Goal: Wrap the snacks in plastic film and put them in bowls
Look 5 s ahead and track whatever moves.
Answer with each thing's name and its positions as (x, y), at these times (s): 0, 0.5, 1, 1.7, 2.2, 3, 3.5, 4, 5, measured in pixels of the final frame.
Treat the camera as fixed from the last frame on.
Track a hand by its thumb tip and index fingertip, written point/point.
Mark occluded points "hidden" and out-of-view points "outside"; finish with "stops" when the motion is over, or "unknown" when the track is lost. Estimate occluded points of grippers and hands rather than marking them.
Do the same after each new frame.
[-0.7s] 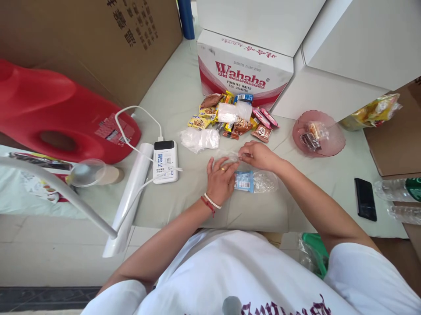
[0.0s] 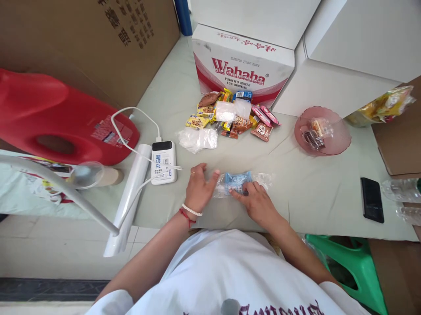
light blue snack packet: (237, 182) (239, 177) (243, 179) (327, 135) (304, 124) (309, 129) stops
clear plastic film sheet: (241, 183) (245, 177) (244, 179) (328, 135) (305, 124) (310, 128) stops
clear plastic film sheet: (243, 108) (243, 108) (243, 108) (243, 108) (243, 108) (241, 107) (243, 162) (233, 186) (217, 199)
left hand: (215, 173)/(209, 172) (239, 181)/(247, 179) (242, 178)/(236, 170) (206, 203)/(205, 188) (191, 209)/(194, 201) (188, 211)/(195, 209) (221, 192)/(221, 191) (224, 188)/(221, 189) (204, 205)/(204, 205)
right hand: (250, 198)/(229, 190) (247, 194)/(237, 187) (253, 178)/(247, 175) (325, 135)/(335, 130) (301, 112)/(299, 108) (243, 111)/(245, 105) (250, 167)/(253, 166) (310, 183)/(312, 180) unknown

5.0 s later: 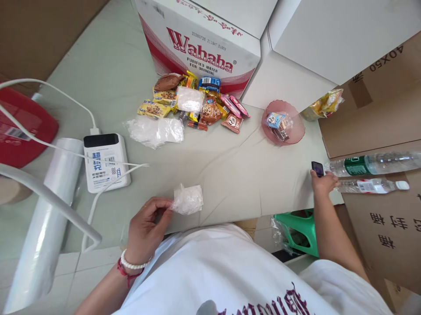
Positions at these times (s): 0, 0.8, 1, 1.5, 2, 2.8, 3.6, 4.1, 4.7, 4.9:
clear plastic film sheet: (187, 199) (201, 203) (204, 203) (215, 190) (229, 189) (221, 182) (209, 188) (210, 187) (198, 171) (196, 173)
left hand: (172, 207)/(173, 208) (193, 201)/(192, 202) (199, 193)/(195, 196) (205, 198)/(202, 190) (212, 192)/(212, 193) (205, 188)/(203, 185) (205, 187)/(203, 181) (195, 173)/(209, 184) (162, 164)/(179, 167) (159, 165)/(168, 176)

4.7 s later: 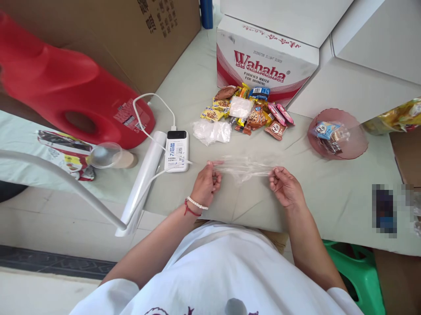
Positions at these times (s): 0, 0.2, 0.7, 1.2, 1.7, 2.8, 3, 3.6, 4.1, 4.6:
clear plastic film sheet: (242, 169) (240, 171) (245, 163) (241, 180) (245, 179) (245, 179) (245, 179) (245, 181) (247, 162) (249, 164)
brown snack packet: (276, 129) (276, 129) (276, 129) (276, 129) (276, 129) (295, 138) (294, 160) (249, 170) stops
left hand: (214, 158)/(224, 163) (211, 158)/(215, 169) (225, 185)/(233, 165) (220, 204)/(231, 172) (217, 182)/(228, 172) (226, 187)/(224, 164) (234, 185)/(233, 162) (220, 220)/(228, 198) (218, 165)/(215, 161) (228, 166)/(235, 160)
right hand: (273, 170)/(275, 171) (275, 166)/(276, 167) (271, 167)/(273, 166) (260, 183)/(255, 164) (312, 214)/(304, 210) (299, 141)/(298, 138) (305, 155)/(300, 153) (277, 216)/(272, 204) (280, 157)/(279, 159) (252, 150)/(250, 151)

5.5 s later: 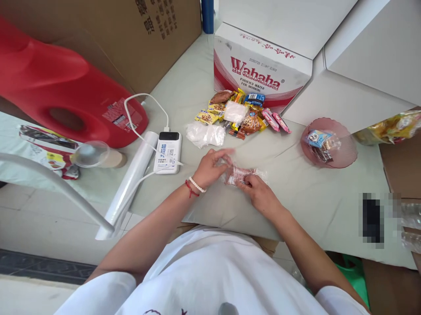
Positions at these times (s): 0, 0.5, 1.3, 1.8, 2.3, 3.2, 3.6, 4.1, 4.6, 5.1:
clear plastic film sheet: (239, 173) (236, 175) (248, 180) (257, 180) (362, 146) (336, 152) stops
brown snack packet: (241, 176) (239, 176) (249, 182) (257, 180) (361, 146) (336, 153) stops
clear plastic film sheet: (235, 111) (235, 111) (235, 111) (235, 111) (235, 111) (233, 110) (238, 139) (244, 179) (247, 186) (252, 181)
left hand: (225, 163)/(228, 157) (217, 170)/(212, 164) (246, 176)/(238, 165) (251, 204)/(260, 169) (221, 204)/(226, 177) (188, 206)/(194, 204) (204, 197)/(209, 197) (229, 178)/(225, 183) (233, 180)/(235, 181) (241, 194)/(238, 186)
right hand: (245, 188)/(233, 182) (244, 186)/(233, 180) (256, 176)/(253, 177) (248, 186)/(248, 181) (347, 135)/(339, 137) (238, 119)/(239, 114) (242, 146)/(245, 147) (257, 189)/(260, 190) (259, 192)/(260, 192) (247, 185)/(250, 183)

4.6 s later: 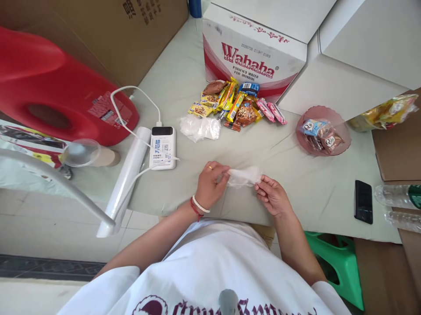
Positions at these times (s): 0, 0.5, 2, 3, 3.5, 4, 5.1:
clear plastic film sheet: (244, 177) (249, 172) (245, 196) (235, 190) (243, 194) (242, 179) (243, 172)
left hand: (230, 172)/(232, 172) (239, 185)/(236, 177) (224, 167)/(219, 171) (236, 178)/(227, 176) (233, 181)/(230, 181) (213, 161)/(207, 155) (223, 177)/(218, 157)
right hand: (256, 182)/(257, 182) (245, 175)/(247, 174) (255, 181)/(256, 183) (241, 184)/(242, 182) (259, 179)/(262, 176) (274, 171)/(274, 172) (279, 122)/(282, 116)

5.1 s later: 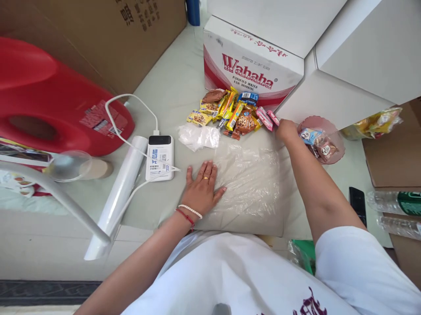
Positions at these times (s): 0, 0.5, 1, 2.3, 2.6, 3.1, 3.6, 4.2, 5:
clear plastic film sheet: (245, 181) (245, 181) (245, 181) (249, 181) (245, 174) (246, 171) (252, 167) (249, 176) (251, 185)
pair of pink snack bars: (268, 118) (267, 116) (279, 126) (250, 178) (250, 178) (250, 178) (251, 177) (249, 178) (247, 184)
left hand: (223, 186)/(217, 166) (223, 187)/(218, 167) (225, 187)/(217, 165) (214, 205)/(218, 187) (214, 172)/(214, 180) (243, 208)/(256, 204) (241, 171)/(241, 168) (242, 170)/(232, 147) (225, 182)/(218, 170)
right hand: (277, 130)/(279, 124) (265, 124)/(269, 109) (269, 139)/(279, 125) (273, 183)/(270, 186) (270, 175)/(271, 179) (268, 171)/(274, 177) (260, 150)/(259, 147) (259, 180)/(255, 181) (255, 200)/(250, 187)

